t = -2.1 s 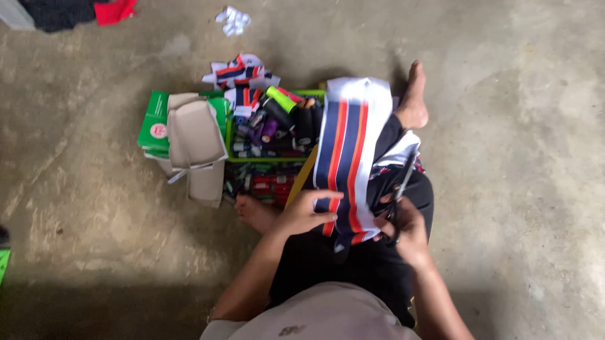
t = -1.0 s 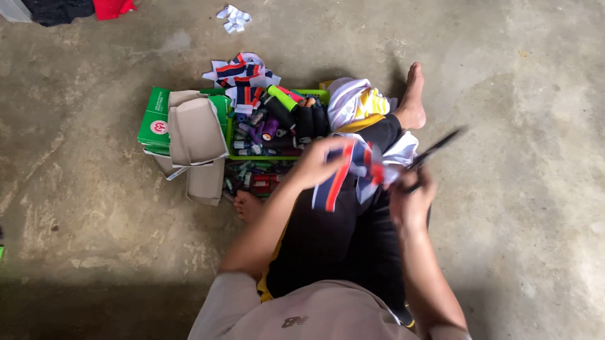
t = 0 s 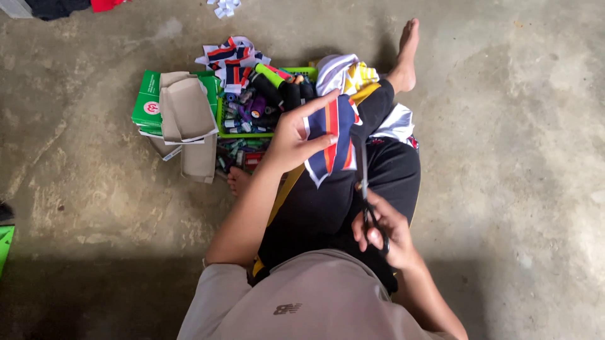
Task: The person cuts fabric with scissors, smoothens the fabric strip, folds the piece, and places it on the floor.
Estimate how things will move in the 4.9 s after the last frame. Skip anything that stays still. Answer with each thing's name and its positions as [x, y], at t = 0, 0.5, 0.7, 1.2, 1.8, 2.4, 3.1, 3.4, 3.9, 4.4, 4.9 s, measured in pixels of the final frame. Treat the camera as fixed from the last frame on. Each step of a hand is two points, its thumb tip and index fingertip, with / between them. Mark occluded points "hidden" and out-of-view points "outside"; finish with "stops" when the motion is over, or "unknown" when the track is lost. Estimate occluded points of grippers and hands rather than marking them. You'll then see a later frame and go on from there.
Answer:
black-handled scissors: [365, 196] [357, 206] [356, 206] [357, 206] [356, 210] [355, 214] [354, 215] [356, 220] [380, 190] [397, 156] [393, 179]
navy, red and white striped fabric strip: [333, 134] [345, 149] [346, 154] [348, 153] [350, 157] [351, 163] [353, 168] [347, 167] [352, 210] [357, 171] [343, 154]
left hand: [340, 141]/[340, 95] [352, 162]/[353, 107] [355, 173]/[353, 118] [351, 177]/[350, 123] [349, 180]/[348, 128] [346, 187]/[344, 134] [344, 188]/[343, 137] [343, 179]/[343, 129] [342, 189]/[354, 179] [352, 146]/[364, 136] [346, 174]/[354, 146]
right hand: [370, 234]/[359, 187] [364, 251]/[353, 199] [360, 253]/[354, 199] [358, 250]/[356, 200] [352, 252]/[355, 203] [349, 251]/[355, 203] [345, 249]/[355, 207] [333, 244]/[358, 210] [356, 213]/[370, 190] [379, 169]/[397, 150] [377, 199]/[394, 177]

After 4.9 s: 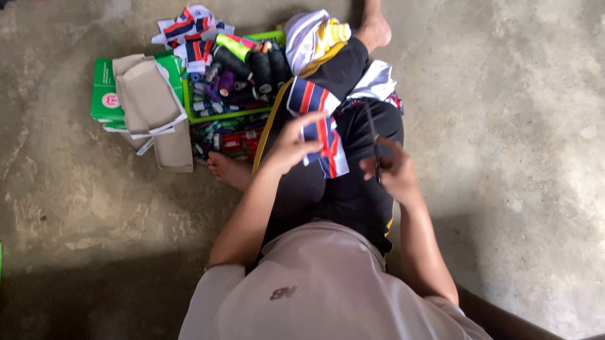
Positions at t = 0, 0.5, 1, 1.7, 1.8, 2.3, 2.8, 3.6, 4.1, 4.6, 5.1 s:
black-handled scissors: [375, 144] [343, 174] [346, 179] [337, 180] [336, 181] [336, 183] [330, 181] [389, 99] [354, 129] [370, 76] [350, 124]
navy, red and white striped fabric strip: [318, 125] [312, 122] [317, 119] [323, 138] [322, 138] [322, 140] [315, 140] [338, 165] [327, 156] [346, 122] [322, 113]
left hand: [323, 146]/[329, 115] [315, 127]/[307, 82] [318, 134]/[315, 86] [322, 152]/[321, 107] [322, 150]/[320, 106] [319, 147]/[315, 106] [314, 137]/[309, 100] [347, 144]/[349, 127] [314, 137]/[318, 159] [352, 145]/[348, 145] [317, 155]/[325, 143]
right hand: [361, 167]/[376, 142] [347, 207]/[342, 167] [359, 209]/[342, 172] [339, 217]/[336, 170] [338, 218]/[336, 172] [333, 217]/[336, 170] [325, 221]/[330, 171] [359, 141]/[372, 98] [336, 160]/[346, 136] [347, 107]/[355, 92] [340, 161]/[347, 132]

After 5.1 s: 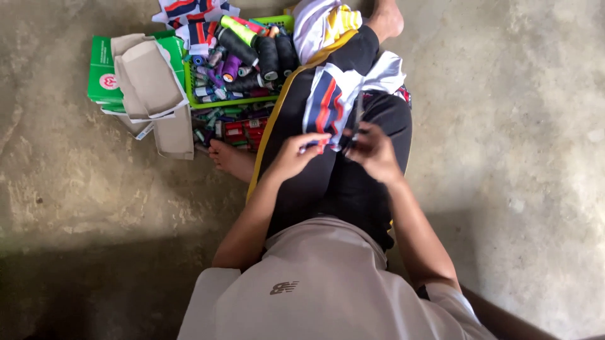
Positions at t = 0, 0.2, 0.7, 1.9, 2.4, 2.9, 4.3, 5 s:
black-handled scissors: [357, 118] [346, 123] [372, 132] [326, 122] [332, 128] [315, 167] hidden [323, 184]
navy, red and white striped fabric strip: [330, 106] [330, 115] [334, 155] [347, 153] [348, 157] [334, 150] [344, 149] [344, 149]
left hand: [322, 149]/[332, 137] [338, 162]/[344, 152] [317, 147]/[324, 135] [335, 121]/[335, 122] [341, 126]/[340, 128] [322, 150]/[312, 152] [360, 153]/[359, 160] [349, 140]/[343, 116]
right hand: [345, 156]/[354, 126] [335, 153]/[337, 134] [357, 167]/[373, 125] [360, 152]/[354, 173] [357, 146]/[347, 155] [348, 159]/[342, 164] [314, 194]/[327, 182] [340, 173]/[335, 150]

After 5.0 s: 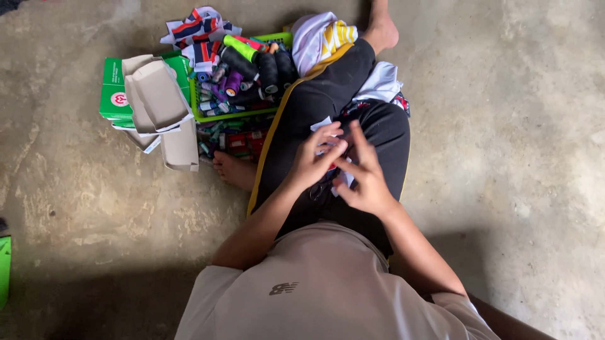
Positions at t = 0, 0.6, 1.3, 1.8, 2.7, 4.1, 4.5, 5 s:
black-handled scissors: [320, 189] hidden hidden hidden [336, 152] [461, 81] [358, 142] [389, 134]
navy, red and white striped fabric strip: [334, 156] [334, 156] [332, 149] [331, 155] [344, 146] [345, 136] [325, 149] [326, 156]
left hand: [344, 146]/[338, 123] [359, 169]/[357, 166] [341, 170]/[333, 163] [340, 188]/[335, 168] [345, 156]/[334, 150] [312, 123]/[311, 113] [341, 171]/[331, 142] [347, 170]/[347, 142]
right hand: [336, 177]/[330, 155] [324, 183]/[327, 166] [370, 164]/[361, 147] [377, 169]/[374, 163] [341, 177]/[353, 158] [412, 114]/[427, 87] [349, 152]/[343, 160] [356, 140]/[372, 136]

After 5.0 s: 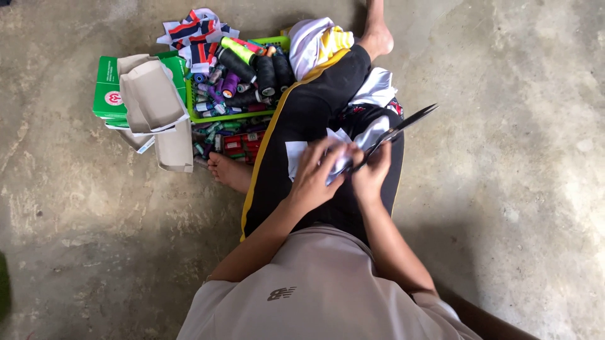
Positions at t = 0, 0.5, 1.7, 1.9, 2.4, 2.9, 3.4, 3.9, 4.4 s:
black-handled scissors: [386, 138] [377, 136] [446, 121] [404, 136] [375, 139] [383, 127] [393, 135] [382, 149] [371, 172]
navy, red and white striped fabric strip: [331, 156] [325, 172] [325, 113] [320, 142] [310, 125] [328, 130] [344, 154] [340, 145] [351, 92]
left hand: [344, 172]/[345, 145] [322, 158]/[327, 160] [315, 97]/[294, 117] [303, 122]/[287, 135] [295, 101]/[295, 113] [318, 121]/[309, 85] [335, 139]/[342, 125] [339, 141]/[346, 108] [354, 101]/[358, 49]
right hand: [353, 143]/[369, 139] [349, 162]/[362, 145] [393, 141]/[418, 124] [376, 158]/[395, 134] [349, 171]/[369, 139] [359, 153]/[374, 130] [370, 164]/[387, 136] [362, 183]/[386, 145] [362, 219]/[360, 170]

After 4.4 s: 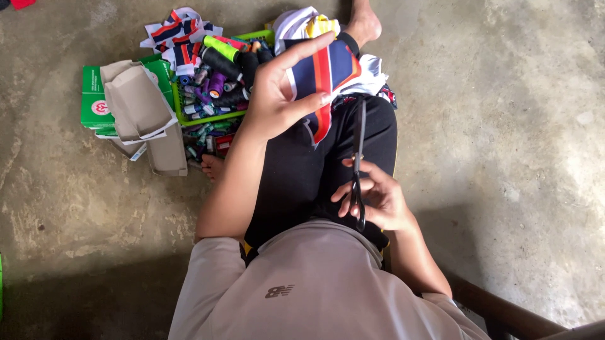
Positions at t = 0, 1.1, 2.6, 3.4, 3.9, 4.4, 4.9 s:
black-handled scissors: [357, 163] [347, 171] [342, 170] [341, 170] [342, 172] [346, 175] [349, 172]
navy, red and white striped fabric strip: [326, 83] [338, 106] [333, 116] [334, 119] [336, 124] [343, 112] [344, 120]
left hand: [330, 92]/[329, 37] [342, 141]/[344, 67] [335, 150]/[338, 69] [339, 158]/[340, 73] [342, 139]/[347, 79] [347, 134]/[350, 77] [347, 141]/[344, 69]
right hand: [351, 212]/[347, 162] [357, 227]/[332, 171] [343, 228]/[333, 171] [333, 229]/[328, 174] [332, 227]/[329, 176] [340, 228]/[335, 175] [346, 222]/[335, 170]

